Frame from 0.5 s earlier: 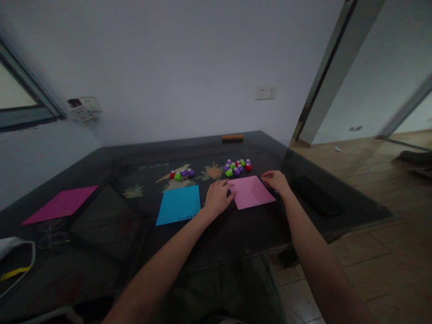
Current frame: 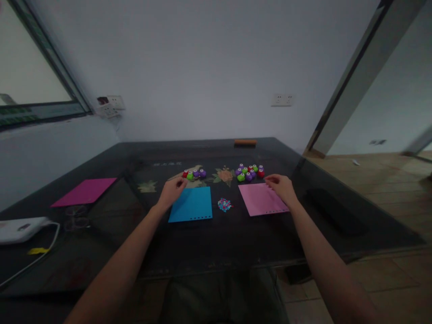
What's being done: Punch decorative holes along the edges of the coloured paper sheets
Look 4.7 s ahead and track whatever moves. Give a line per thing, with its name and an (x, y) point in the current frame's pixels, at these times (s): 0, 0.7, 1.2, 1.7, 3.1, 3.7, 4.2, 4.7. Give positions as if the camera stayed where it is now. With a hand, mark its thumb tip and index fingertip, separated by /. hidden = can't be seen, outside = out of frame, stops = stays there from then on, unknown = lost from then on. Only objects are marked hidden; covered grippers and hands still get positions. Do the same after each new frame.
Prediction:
blue paper sheet: (192, 203) (192, 203) (192, 203) (192, 203) (190, 198) (188, 181) (190, 172) (191, 172)
left hand: (187, 181)/(186, 186) (184, 192)/(184, 186) (186, 199)/(185, 188) unknown
right hand: (266, 181)/(264, 180) (205, 191)/(206, 184) (201, 198)/(204, 186) (201, 198)/(203, 187) (201, 198)/(205, 182) (203, 184)/(205, 186) (207, 177)/(209, 177) (208, 176)/(209, 176)

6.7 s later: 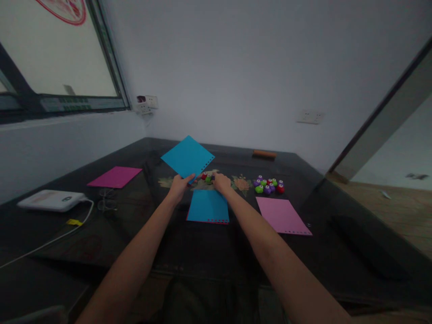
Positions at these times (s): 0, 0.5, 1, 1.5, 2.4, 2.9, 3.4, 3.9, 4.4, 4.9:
blue paper sheet: (188, 158) (191, 160) (199, 160) (205, 162) (231, 173) (233, 172) (234, 173) (236, 174) stops
small purple craft punch: (213, 178) (216, 179) (217, 179) (226, 178) (249, 197) (249, 199) stops
left hand: (196, 175)/(195, 175) (199, 176)/(197, 176) (204, 178)/(203, 181) (209, 182)/(208, 186) (238, 196)/(235, 200) (236, 195)/(234, 201) (237, 196)/(234, 202) (238, 198)/(235, 204) (239, 201)/(237, 198) (240, 201)/(239, 197)
right hand: (212, 180)/(213, 175) (215, 184)/(214, 177) (214, 183)/(217, 179) (222, 182)/(224, 178) (248, 200)/(247, 195) (247, 202)/(247, 196) (248, 202)/(248, 196) (246, 202)/(249, 196) (247, 203)/(249, 199) (246, 203)/(247, 200)

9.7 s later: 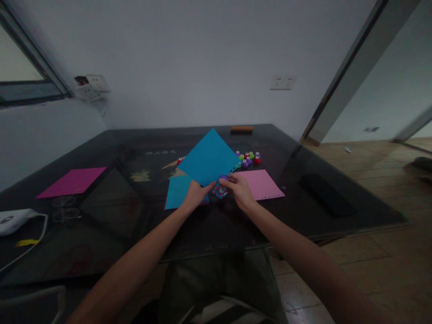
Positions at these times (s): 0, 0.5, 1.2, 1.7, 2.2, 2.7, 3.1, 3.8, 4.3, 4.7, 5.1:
blue paper sheet: (209, 158) (209, 158) (206, 158) (204, 156) (198, 154) (200, 154) (200, 154) (202, 154) (201, 154) (201, 154) (205, 156)
small purple craft punch: (223, 179) (224, 179) (222, 178) (221, 178) (225, 176) (226, 177) (224, 179) (227, 179) (227, 176) (240, 163) (259, 161)
left hand: (216, 182)/(214, 177) (216, 182)/(215, 180) (215, 181)/(214, 181) (213, 179)/(212, 182) (211, 176)/(211, 181) (211, 176)/(211, 182) (211, 176)/(212, 181) (211, 176)/(211, 179) (208, 174)/(210, 181) stops
right hand: (220, 181)/(221, 178) (220, 181)/(222, 178) (219, 180)/(222, 178) (219, 179)/(220, 176) (228, 169)/(222, 177) (227, 170)/(223, 179) (222, 177)/(225, 186) (223, 178)/(220, 174) (222, 181)/(222, 174) (238, 165)/(238, 161) (258, 163)/(259, 159)

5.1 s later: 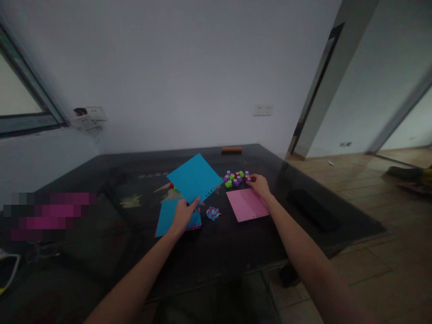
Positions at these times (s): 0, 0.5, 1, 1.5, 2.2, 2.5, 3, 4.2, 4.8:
blue paper sheet: (196, 178) (198, 180) (200, 180) (204, 183) (212, 184) (213, 185) (215, 185) (250, 198) (250, 201)
left hand: (200, 197)/(201, 207) (202, 199)/(204, 208) (203, 200)/(204, 208) (206, 202)/(204, 211) (202, 198)/(200, 205) (200, 198)/(200, 201) (198, 195)/(197, 194) (233, 207)/(233, 203) (237, 214)/(235, 204)
right hand: (248, 182)/(248, 178) (251, 184)/(249, 179) (249, 183)/(247, 177) (250, 177)/(246, 173) (230, 185)/(231, 181) (230, 185)/(231, 181) (231, 184)/(233, 182) (261, 194)/(262, 193) (262, 196)/(261, 194)

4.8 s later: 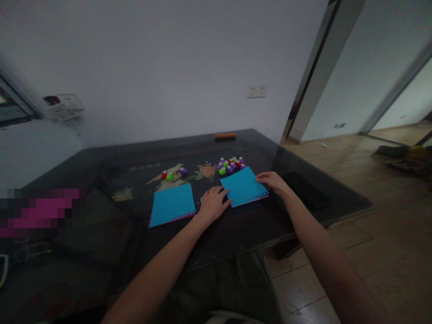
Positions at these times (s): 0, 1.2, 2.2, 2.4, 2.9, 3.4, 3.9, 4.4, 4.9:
left hand: (231, 200)/(229, 190) (231, 201)/(229, 191) (230, 198)/(228, 188) (221, 190)/(222, 184) (158, 188)/(162, 184) (165, 195)/(166, 189) (168, 199)/(166, 189) (167, 200)/(164, 188) (161, 188)/(157, 181)
right hand: (256, 181)/(255, 179) (257, 180)/(256, 178) (257, 179)/(256, 178) (257, 178)/(257, 178) (242, 172)/(242, 171) (191, 186)/(190, 183) (183, 197)/(185, 185) (183, 195)/(181, 183) (185, 188)/(185, 185)

